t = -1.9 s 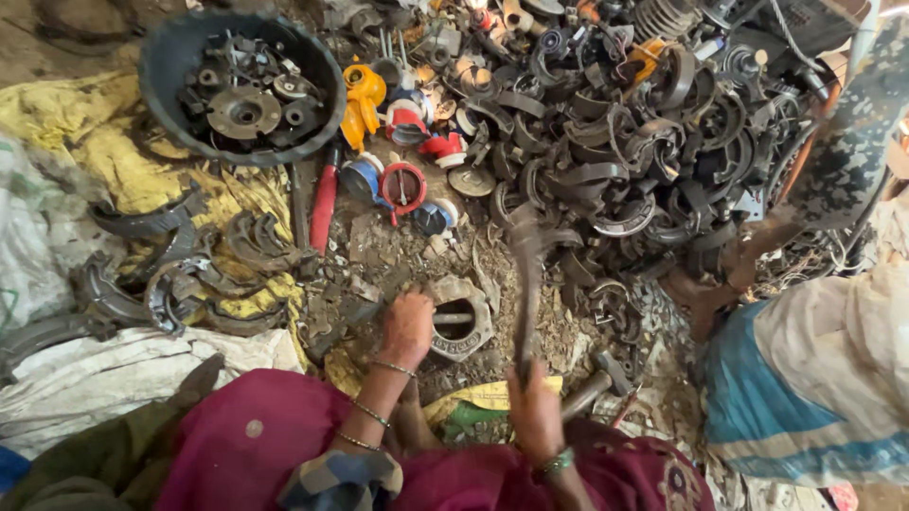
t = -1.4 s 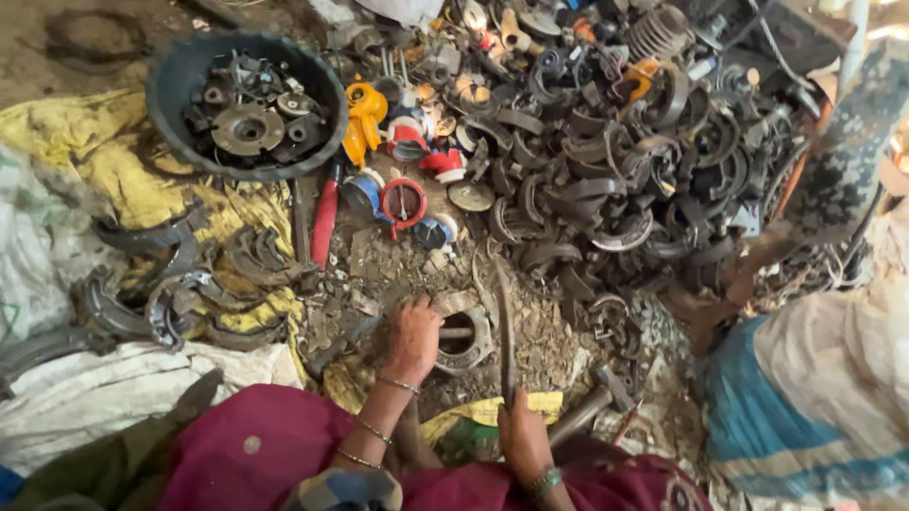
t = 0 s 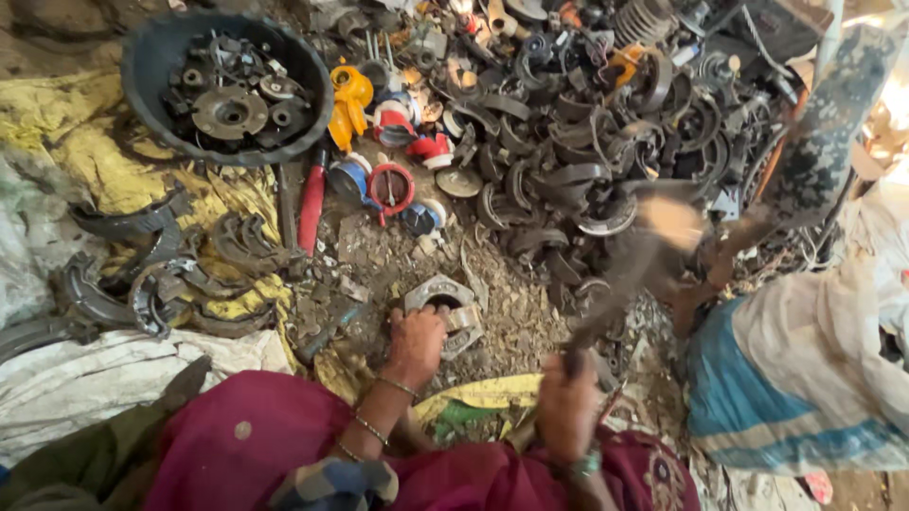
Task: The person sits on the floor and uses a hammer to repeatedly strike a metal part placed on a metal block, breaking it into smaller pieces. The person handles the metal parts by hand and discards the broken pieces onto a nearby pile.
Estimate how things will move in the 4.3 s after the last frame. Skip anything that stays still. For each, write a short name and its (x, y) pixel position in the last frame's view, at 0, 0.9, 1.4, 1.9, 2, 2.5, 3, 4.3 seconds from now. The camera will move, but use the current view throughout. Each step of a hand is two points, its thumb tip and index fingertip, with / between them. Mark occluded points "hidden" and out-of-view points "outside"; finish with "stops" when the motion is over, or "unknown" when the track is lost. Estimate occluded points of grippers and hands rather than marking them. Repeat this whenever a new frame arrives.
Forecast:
curved metal chopping blade: (618, 291) (488, 324) (556, 312) (733, 411) (487, 319) (725, 382) (761, 406) (500, 324)
right hand: (556, 366)/(565, 361) (495, 386)/(507, 370) (511, 375)/(522, 372) (562, 360)/(570, 359) (507, 383)/(518, 377) (556, 368)/(561, 366) (618, 365)/(619, 362) (512, 384)/(523, 369)

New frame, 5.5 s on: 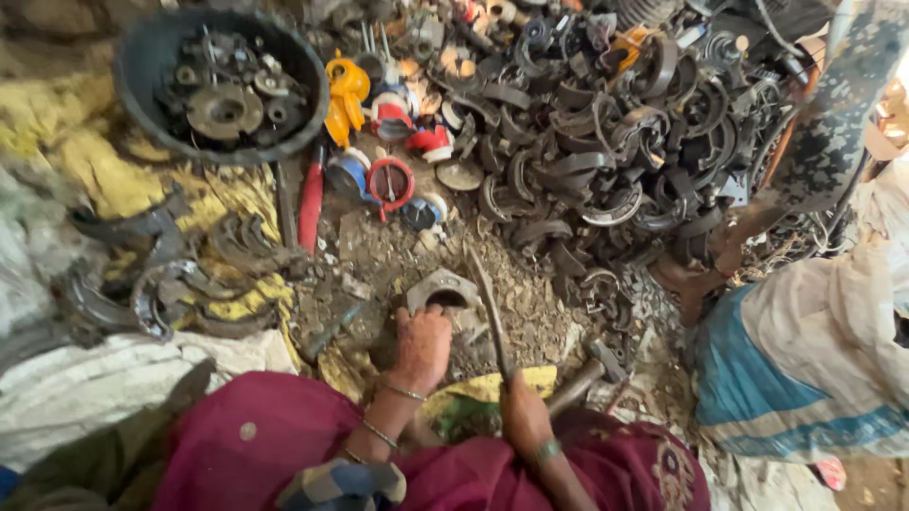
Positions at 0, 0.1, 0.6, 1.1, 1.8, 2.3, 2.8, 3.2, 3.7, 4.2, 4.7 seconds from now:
curved metal chopping blade: (493, 319) (516, 306) (495, 324) (491, 327) (514, 329) (495, 332) (553, 311) (776, 378) (694, 296) (594, 273) (519, 302)
right hand: (502, 384)/(512, 380) (514, 379)/(523, 374) (499, 387)/(510, 379) (506, 394)/(514, 391) (510, 393)/(523, 386) (506, 398)/(514, 394) (519, 379)/(527, 375) (624, 372)/(629, 365) (599, 355)/(605, 350) (565, 367)/(579, 360) (520, 383)/(532, 377)

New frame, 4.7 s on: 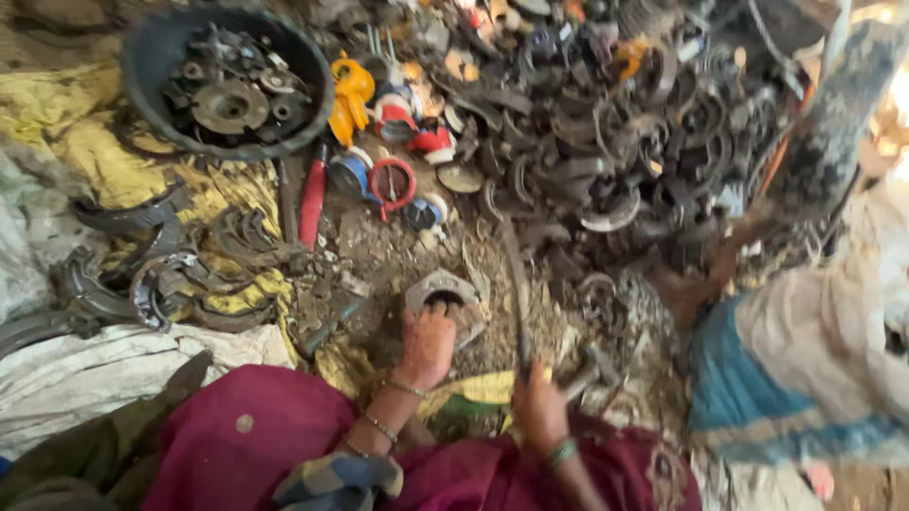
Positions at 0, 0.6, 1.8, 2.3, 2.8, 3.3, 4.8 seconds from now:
curved metal chopping blade: (517, 298) (556, 299) (663, 283) (549, 299) (520, 313) (497, 324) (511, 346)
left hand: (444, 332)/(447, 326) (443, 329)/(448, 315) (444, 327)/(450, 309) (439, 330)/(445, 316) (442, 323)/(446, 312) (443, 326)/(446, 315) (466, 298)/(441, 293)
right hand: (518, 377)/(530, 372) (540, 379)/(553, 376) (578, 358)/(583, 358) (528, 379)/(541, 370) (519, 383)/(529, 373) (507, 397)/(515, 390) (488, 385)/(496, 380)

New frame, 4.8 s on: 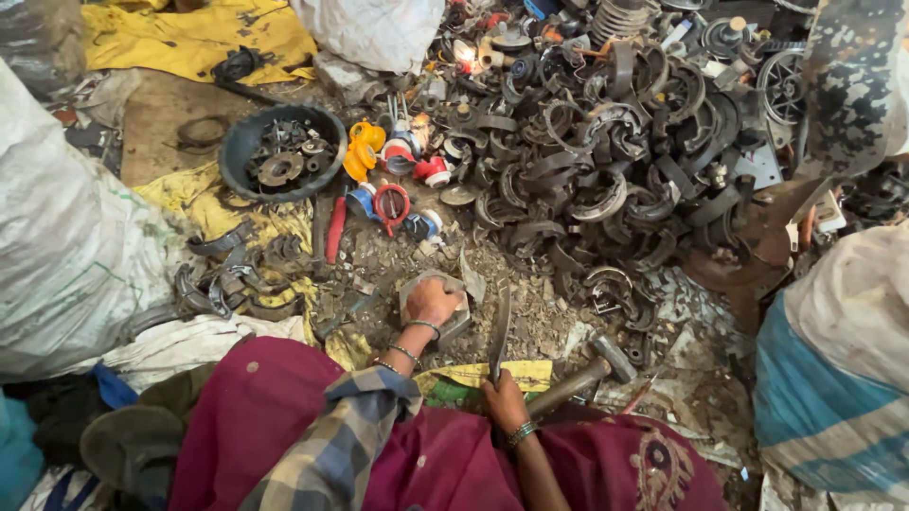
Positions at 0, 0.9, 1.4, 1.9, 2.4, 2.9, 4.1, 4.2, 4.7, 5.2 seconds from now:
curved metal chopping blade: (501, 334) (498, 349) (496, 352) (494, 352) (495, 348) (533, 302) (633, 290) (487, 323) (562, 295) (710, 349)
left hand: (463, 294)/(443, 292) (431, 286)/(435, 290) (437, 296)/(443, 299) (439, 296)/(446, 296) (443, 302)/(450, 302) (449, 308)/(447, 305) (447, 314)/(441, 308) (451, 314)/(444, 308) (448, 314)/(441, 309) (442, 313)/(433, 311)
right hand: (477, 369)/(491, 368) (479, 372)/(490, 375) (478, 384)/(474, 385) (477, 384)/(474, 387) (480, 381)/(479, 383) (512, 391)/(524, 373) (530, 377)/(552, 363) (499, 403)/(512, 372) (515, 372)/(529, 369) (567, 365)/(569, 360)

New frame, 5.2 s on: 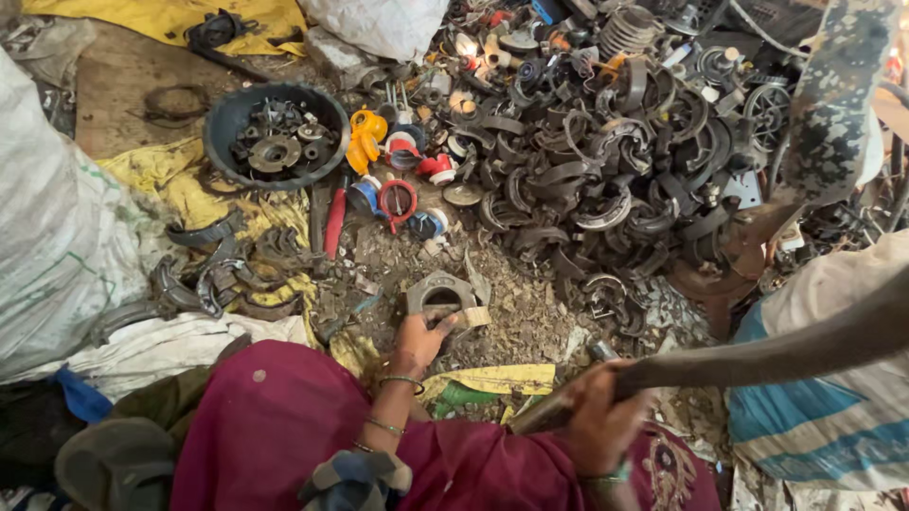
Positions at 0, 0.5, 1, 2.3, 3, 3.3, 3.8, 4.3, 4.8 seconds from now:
curved metal chopping blade: (739, 362) (752, 334) (652, 281) (760, 310) (708, 298) (528, 270) (509, 310) (469, 320) (503, 301)
curved brake shoe with tan face: (464, 317) (463, 317) (461, 318) (455, 315) (449, 323) (448, 320) (443, 321) (427, 305) (429, 309)
left hand: (454, 315)/(441, 313) (453, 316)/(447, 312) (452, 317)/(430, 312) (443, 319)/(440, 318) (433, 326)/(434, 325) (430, 325)/(434, 323) (424, 323)/(424, 322) (404, 316)/(411, 326) (404, 314)/(411, 322)
right hand: (598, 373)/(597, 368) (605, 366)/(613, 362) (582, 365)/(586, 362) (611, 361)/(613, 352) (568, 359)/(573, 356) (520, 368)/(540, 355) (499, 368)/(511, 367) (482, 379)/(491, 375) (489, 372)/(494, 377)

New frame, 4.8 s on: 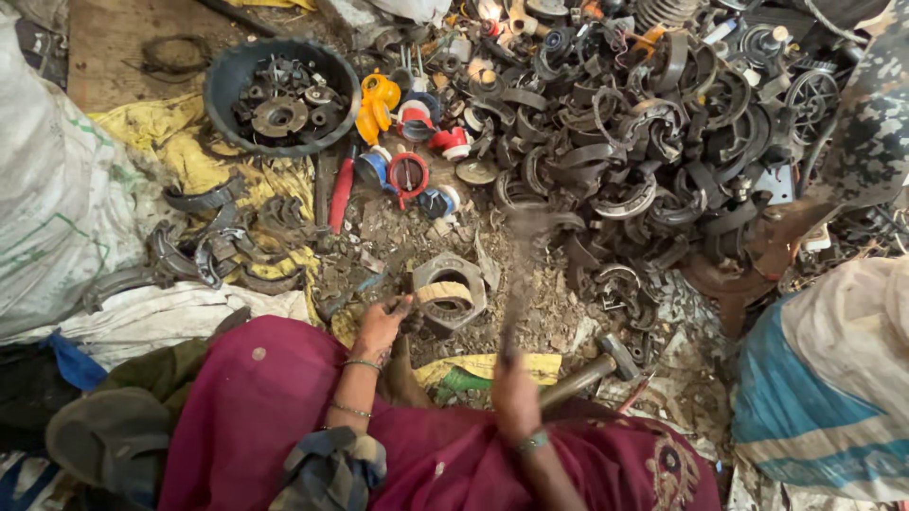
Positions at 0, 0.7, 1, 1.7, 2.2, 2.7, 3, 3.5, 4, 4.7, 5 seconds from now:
curved metal chopping blade: (517, 291) (537, 356) (542, 330) (519, 295) stops
wooden-handled hammer: (581, 379) (581, 379) (581, 379) (581, 379) (581, 379) (581, 379) (581, 379) (580, 380) (590, 390) (511, 329) (612, 304)
curved brake shoe with tan face: (438, 294) (356, 226) (298, 208) (161, 166) stops
curved brake shoe with silver edge: (628, 206) (628, 206) (628, 206) (628, 206) (638, 225) (480, 292) (474, 292) stops
left hand: (410, 295)/(416, 304) (330, 253)/(347, 250) (310, 245)/(326, 233) (421, 261)/(420, 258) (431, 261)/(428, 255) (457, 311)/(473, 292) (473, 314)/(461, 292) (470, 324)/(467, 297) (464, 327)/(462, 310) (458, 327)/(453, 312) (463, 329)/(461, 307)
right hand: (495, 360)/(499, 365) (535, 355)/(533, 362) (521, 360)/(544, 344) (586, 209)/(616, 190) (640, 221)/(648, 228) (512, 315)/(516, 305) (596, 375)/(608, 368) (579, 369)/(582, 373) (585, 375)/(584, 376) (496, 340)/(518, 319) (576, 322)/(607, 315)

